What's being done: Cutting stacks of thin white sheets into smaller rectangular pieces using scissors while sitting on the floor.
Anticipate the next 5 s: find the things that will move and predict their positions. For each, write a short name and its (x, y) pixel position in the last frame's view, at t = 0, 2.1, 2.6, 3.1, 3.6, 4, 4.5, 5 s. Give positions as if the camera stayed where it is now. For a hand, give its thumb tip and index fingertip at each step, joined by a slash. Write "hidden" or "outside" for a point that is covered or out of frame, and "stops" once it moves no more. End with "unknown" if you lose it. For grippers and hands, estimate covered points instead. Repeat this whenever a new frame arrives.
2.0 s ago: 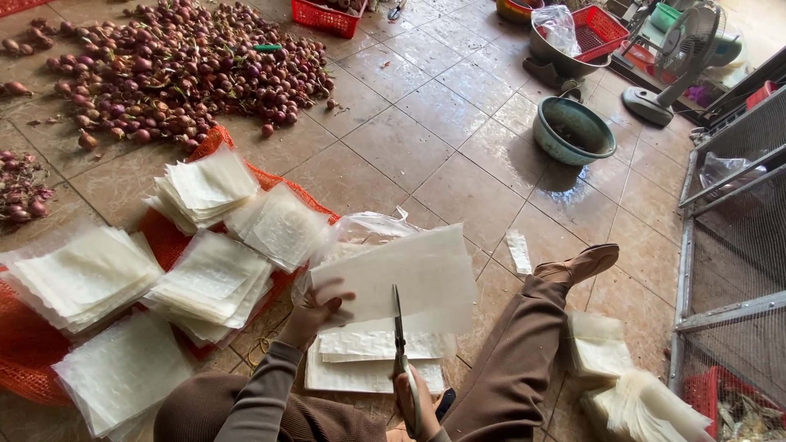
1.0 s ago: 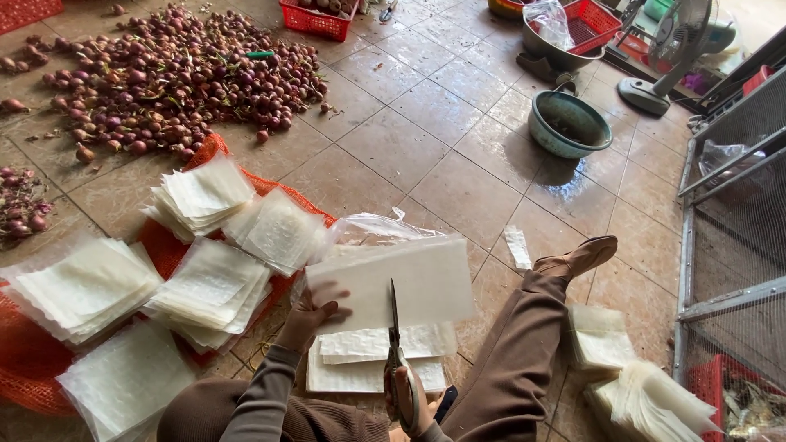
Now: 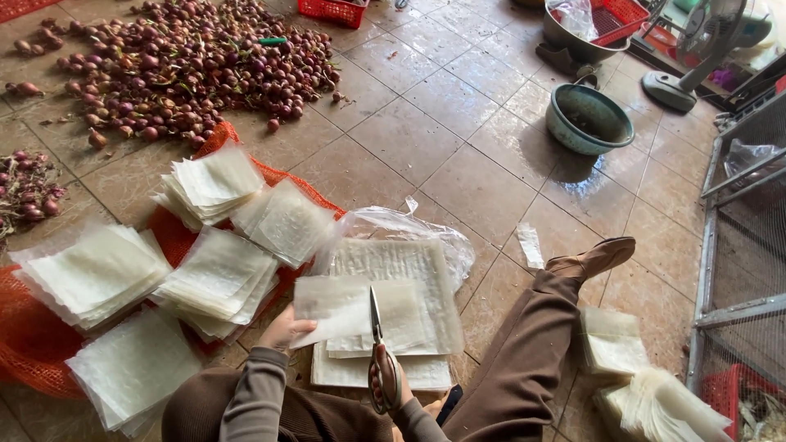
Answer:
metal scissors: (379, 347) (429, 362) (430, 364) (421, 373) (421, 374) (421, 373) (427, 397) (420, 372)
thin white sheets: (338, 307) (113, 367) (156, 380) stops
thin white sheets: (395, 264) (395, 264) (395, 264) (395, 264) (420, 294) (421, 291) (416, 284) (411, 281)
left hand: (313, 325)/(313, 302) (103, 380)/(59, 383) (184, 315)/(161, 303) (361, 313)/(338, 303) (354, 314)/(338, 296) (359, 322)/(341, 298) (357, 314)/(341, 289) (354, 314)/(340, 289)
right hand: (389, 342)/(372, 374) (451, 390)/(417, 414) (443, 365)/(415, 386) (431, 367)/(406, 394) (437, 367)/(407, 396) (436, 368)/(407, 396) (458, 393)/(417, 436) (437, 362)/(416, 402)

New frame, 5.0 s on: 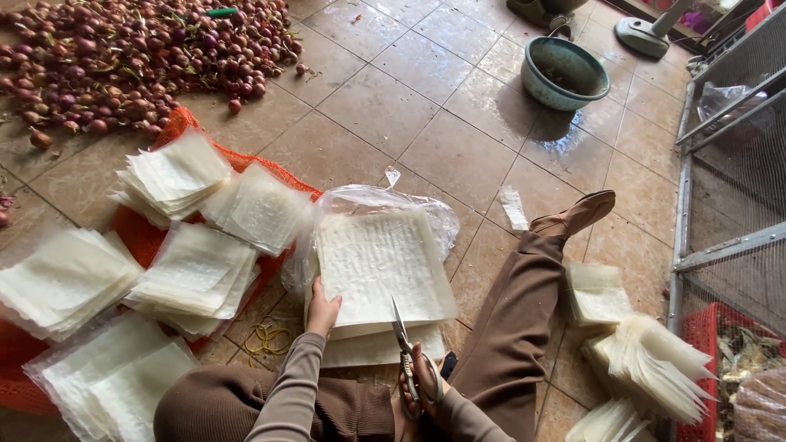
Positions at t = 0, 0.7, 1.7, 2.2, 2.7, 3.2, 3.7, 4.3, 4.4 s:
metal scissors: (407, 351) (405, 339) (408, 299) (405, 285) (413, 282) (458, 276) (411, 344) (397, 328) (400, 326)
thin white sheets: (383, 268) (388, 271) (371, 264) (366, 270) (376, 278) (395, 268) (355, 237) (384, 256) (397, 278)
left hand: (337, 299)/(320, 276) (347, 310)/(329, 279) (342, 312)/(331, 274) (350, 308)/(330, 277) (350, 314)/(335, 280) (317, 303)/(320, 294) (311, 284)/(304, 264) (333, 294)/(326, 270) (340, 300)/(339, 277)
right hand: (422, 340)/(404, 380) (411, 335)/(400, 362) (437, 291)/(387, 325) (410, 269)/(382, 270) (424, 258)/(418, 262) (426, 279)/(429, 265) (423, 365)/(402, 357) (402, 348)/(393, 360) (415, 339)/(382, 339)

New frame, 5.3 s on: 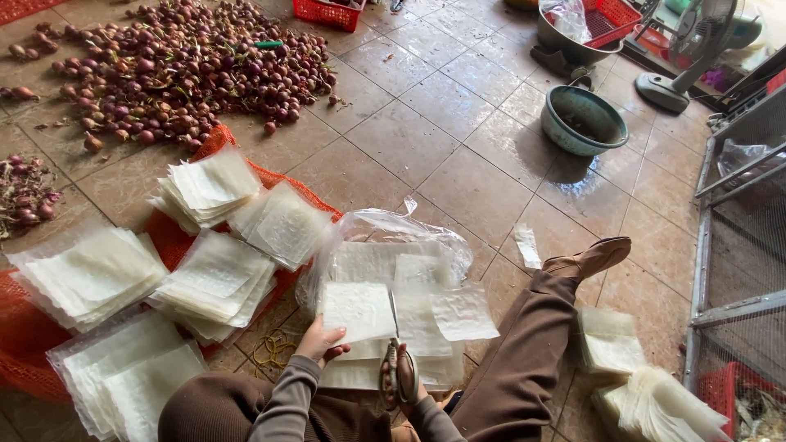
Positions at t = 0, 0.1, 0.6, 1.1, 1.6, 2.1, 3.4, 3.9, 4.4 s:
metal scissors: (397, 345) (394, 349) (401, 330) (465, 349) (514, 348) (436, 372) (449, 375) hidden hidden
thin white sheets: (357, 311) (354, 310) (337, 316) (380, 296) (396, 315) (395, 314) (259, 293) (126, 379) (74, 383)
left hand: (343, 330)/(338, 316) (340, 328)/(334, 313) (326, 335)/(317, 311) (370, 316)/(361, 306) (462, 309)/(442, 277) (388, 303)/(364, 289) (252, 317)/(237, 315) (133, 401)/(73, 419) (73, 404)/(8, 417)
right hand: (411, 341)/(384, 371) (422, 347)/(379, 377) (428, 323)/(387, 351) (493, 355)/(441, 362) (536, 359)/(488, 351) (456, 370)/(417, 388) (466, 378)/(429, 392) unknown

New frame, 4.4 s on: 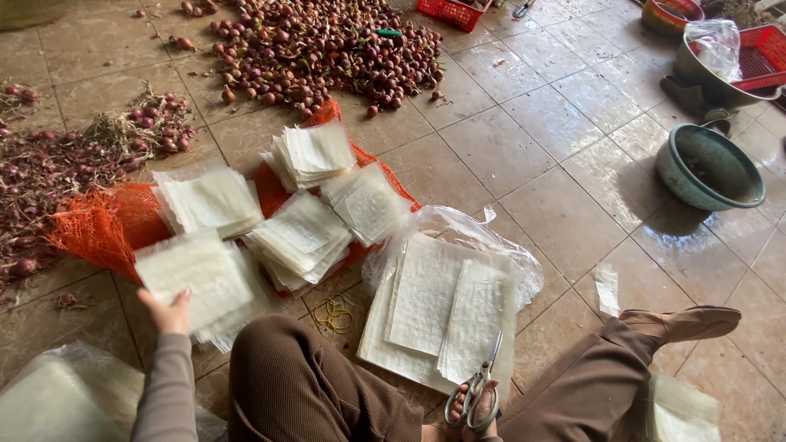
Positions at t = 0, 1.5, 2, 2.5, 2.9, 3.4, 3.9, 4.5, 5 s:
metal scissors: hidden hidden hidden hidden (467, 359) (474, 350) (479, 348) (518, 389) (530, 386)
thin white sheets: (194, 279) (243, 267) stops
thin white half sheets: (476, 322) (485, 331) (488, 319) (482, 270) (478, 294) (485, 310) (476, 328) (480, 329) (495, 328)
left hand: (191, 294)/(151, 288) (509, 281)/(497, 263) (469, 288)/(475, 267) (437, 271)/(435, 262) (425, 288)/(425, 264) (433, 299)/(437, 277) (429, 315)/(418, 291) (472, 333)/(460, 320) (477, 313)/(474, 295)

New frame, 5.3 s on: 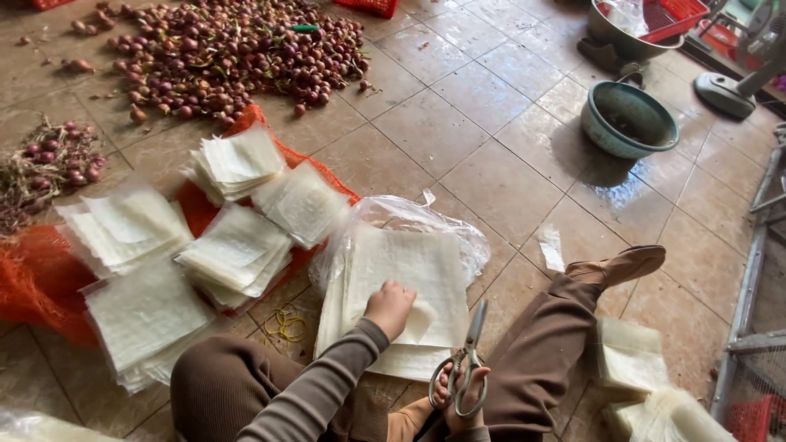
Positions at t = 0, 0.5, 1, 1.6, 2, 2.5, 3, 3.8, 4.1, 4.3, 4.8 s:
metal scissors: (469, 354) (462, 352) (456, 350) (443, 361) (437, 364) (435, 384) (424, 359) (425, 349) (419, 325) (415, 325) (412, 309)
thin white half sheets: (420, 317) (190, 267) (155, 302) stops
thin white sheets: (405, 276) (405, 276) (405, 276) (432, 277) (435, 275) (423, 272) (422, 270) (419, 247) (415, 258) (405, 263) (376, 265)
left hand: (402, 301)/(405, 298) (183, 269)/(150, 252) (141, 303)/(74, 301) (373, 303)/(350, 285) (373, 302)/(362, 288) (366, 297)/(359, 281) (369, 302)/(359, 288) (360, 296)/(363, 276) (357, 298)/(361, 278) (354, 301)/(354, 281) (353, 307)/(357, 288)

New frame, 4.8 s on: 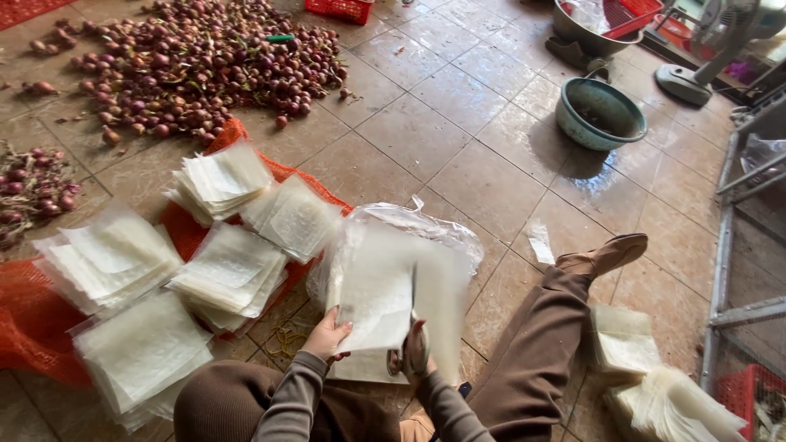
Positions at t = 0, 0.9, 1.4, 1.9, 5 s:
metal scissors: (411, 322) (454, 288) (451, 333) (414, 360) hidden
thin white sheets: (378, 289) (397, 292) (391, 281) (396, 291) (294, 260)
left hand: (351, 327)/(353, 307) (336, 309)/(344, 306) (338, 316)/(338, 300) (337, 309)/(331, 292) (286, 273)/(271, 266)
right hand: (429, 316)/(400, 320) (423, 296)/(445, 277) (442, 346)/(429, 346) (421, 383)/(411, 385) unknown

